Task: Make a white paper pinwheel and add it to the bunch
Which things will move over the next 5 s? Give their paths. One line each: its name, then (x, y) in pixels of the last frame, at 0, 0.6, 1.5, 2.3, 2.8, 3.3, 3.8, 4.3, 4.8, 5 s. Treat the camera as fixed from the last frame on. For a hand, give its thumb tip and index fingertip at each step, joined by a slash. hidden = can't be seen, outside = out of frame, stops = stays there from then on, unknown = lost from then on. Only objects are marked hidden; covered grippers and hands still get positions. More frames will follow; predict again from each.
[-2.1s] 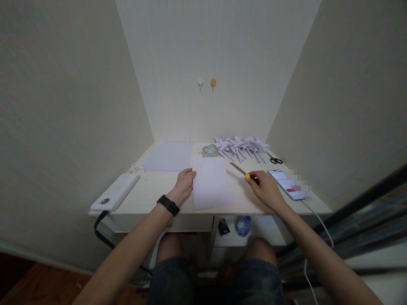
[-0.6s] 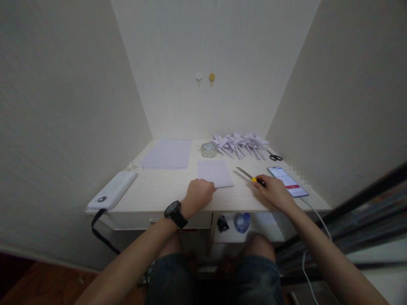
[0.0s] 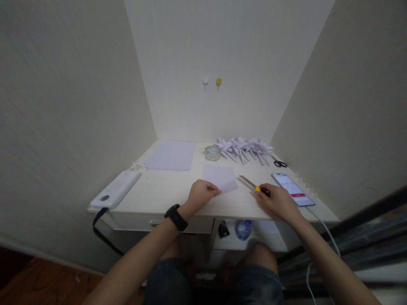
yellow utility knife: (261, 190) (261, 192) (260, 193) (261, 195) (253, 191) (252, 188) (242, 185) (244, 192) (246, 196) (246, 197)
white paper sheet: (219, 179) (218, 178) (221, 177) (223, 177) (226, 184) (213, 180) (215, 187) (210, 184) stops
left hand: (220, 191)/(218, 193) (218, 190)/(218, 184) (220, 187)/(216, 185) (223, 187)/(216, 189) (214, 178)/(210, 184) (243, 202)/(238, 199) (222, 196)/(224, 184) (230, 195)/(234, 185) (230, 196)/(234, 186) (232, 197)/(234, 186)
right hand: (258, 191)/(258, 190) (258, 193)/(258, 193) (257, 194)/(256, 193) (257, 196)/(260, 200) (248, 193)/(253, 195) (241, 187)/(238, 189) (239, 189)/(234, 185) (243, 195)/(239, 191) (244, 198)/(239, 194) (242, 199)/(238, 195)

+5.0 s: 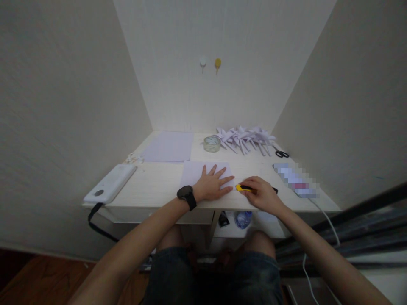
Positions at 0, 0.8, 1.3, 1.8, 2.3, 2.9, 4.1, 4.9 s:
yellow utility knife: (246, 188) (252, 188) (252, 190) (252, 190) (251, 190) (250, 186) (255, 187) (250, 186)
right hand: (242, 190)/(238, 186) (245, 196)/(237, 192) (246, 197)/(239, 192) (247, 193)/(243, 188) (247, 192)/(242, 189) (246, 188)/(240, 185) (253, 189)/(247, 187) (246, 187)/(243, 184)

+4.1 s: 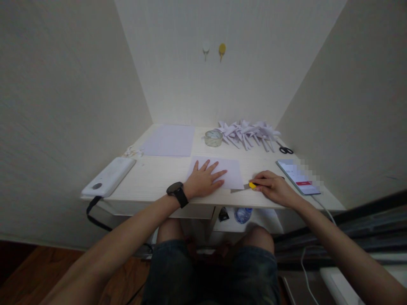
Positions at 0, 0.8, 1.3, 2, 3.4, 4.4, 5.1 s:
white paper sheet: (215, 172) (215, 171) (216, 169) (217, 167) (220, 166) (219, 172) (224, 170)
left hand: (223, 182)/(226, 171) (211, 184)/(214, 172) unknown
right hand: (255, 186)/(248, 183) (247, 184)/(244, 180) (248, 188)/(247, 185) (245, 181)/(244, 177) (251, 182)/(248, 178) (254, 184)/(251, 180) (259, 184)/(257, 180)

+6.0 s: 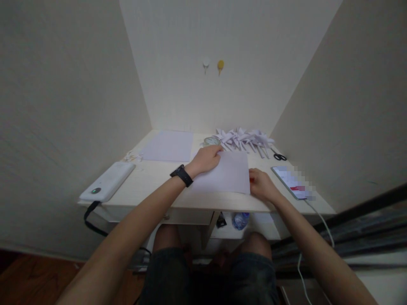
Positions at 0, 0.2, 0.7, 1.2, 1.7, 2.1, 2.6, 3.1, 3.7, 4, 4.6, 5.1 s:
yellow utility knife: (252, 180) (250, 181) (245, 184) (245, 184) (245, 183) (244, 183) (245, 182) (245, 180) (246, 181) (248, 182) (250, 180) (253, 184)
left hand: (216, 155)/(222, 155) (217, 155)/(224, 151) (210, 177)/(213, 169) (209, 177)/(213, 171) (214, 183)/(218, 173) stops
right hand: (246, 182)/(242, 183) (240, 184)/(238, 186) (236, 184)/(234, 185) (237, 186)/(235, 188) (237, 186)/(236, 189) (237, 186)/(236, 189) (236, 186)/(233, 187) (240, 186)/(236, 188) (243, 186)/(242, 187) (246, 186)/(242, 183) (249, 186)/(245, 181) (249, 186)/(246, 181)

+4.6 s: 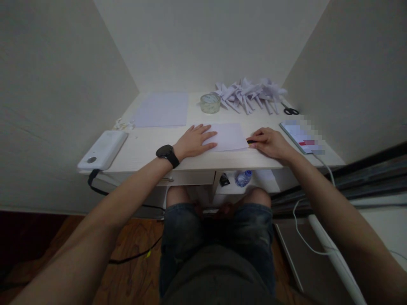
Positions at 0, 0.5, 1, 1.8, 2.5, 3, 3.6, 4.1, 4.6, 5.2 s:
yellow utility knife: (251, 141) (255, 145) (256, 136) (259, 139) (254, 134) (251, 131) (247, 123) (248, 127) (250, 133) (250, 133)
white paper sheet: (221, 137) (218, 141) (219, 144) (210, 142) (216, 120) (200, 113) (200, 116) (210, 124) (222, 129) (221, 122)
white paper half sheet: hidden hidden (216, 130) (186, 110) (159, 92) stops
left hand: (215, 147)/(216, 135) (223, 157)/(220, 140) (210, 139)/(209, 142) unknown
right hand: (250, 147)/(246, 143) (250, 147)/(247, 143) (252, 138)/(255, 138) (214, 169)/(208, 151) (232, 117)/(228, 119) (243, 131)/(245, 125) (244, 128)/(248, 130) (218, 109)/(217, 110) (224, 112)/(224, 116) (225, 113)/(224, 114)

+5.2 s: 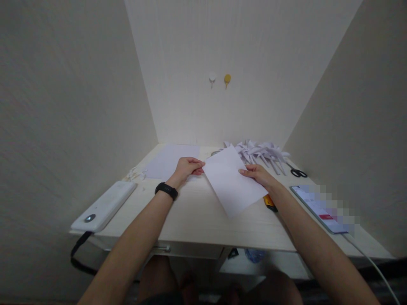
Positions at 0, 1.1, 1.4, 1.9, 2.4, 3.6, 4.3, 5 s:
white paper sheet: (233, 180) (223, 170) (229, 181) (234, 185) (234, 184) stops
left hand: (206, 164)/(203, 164) (215, 162)/(218, 158) (208, 163)/(205, 163) (207, 168)/(206, 169) stops
right hand: (238, 172)/(236, 172) (235, 166)/(242, 151) (234, 175)/(234, 175) stops

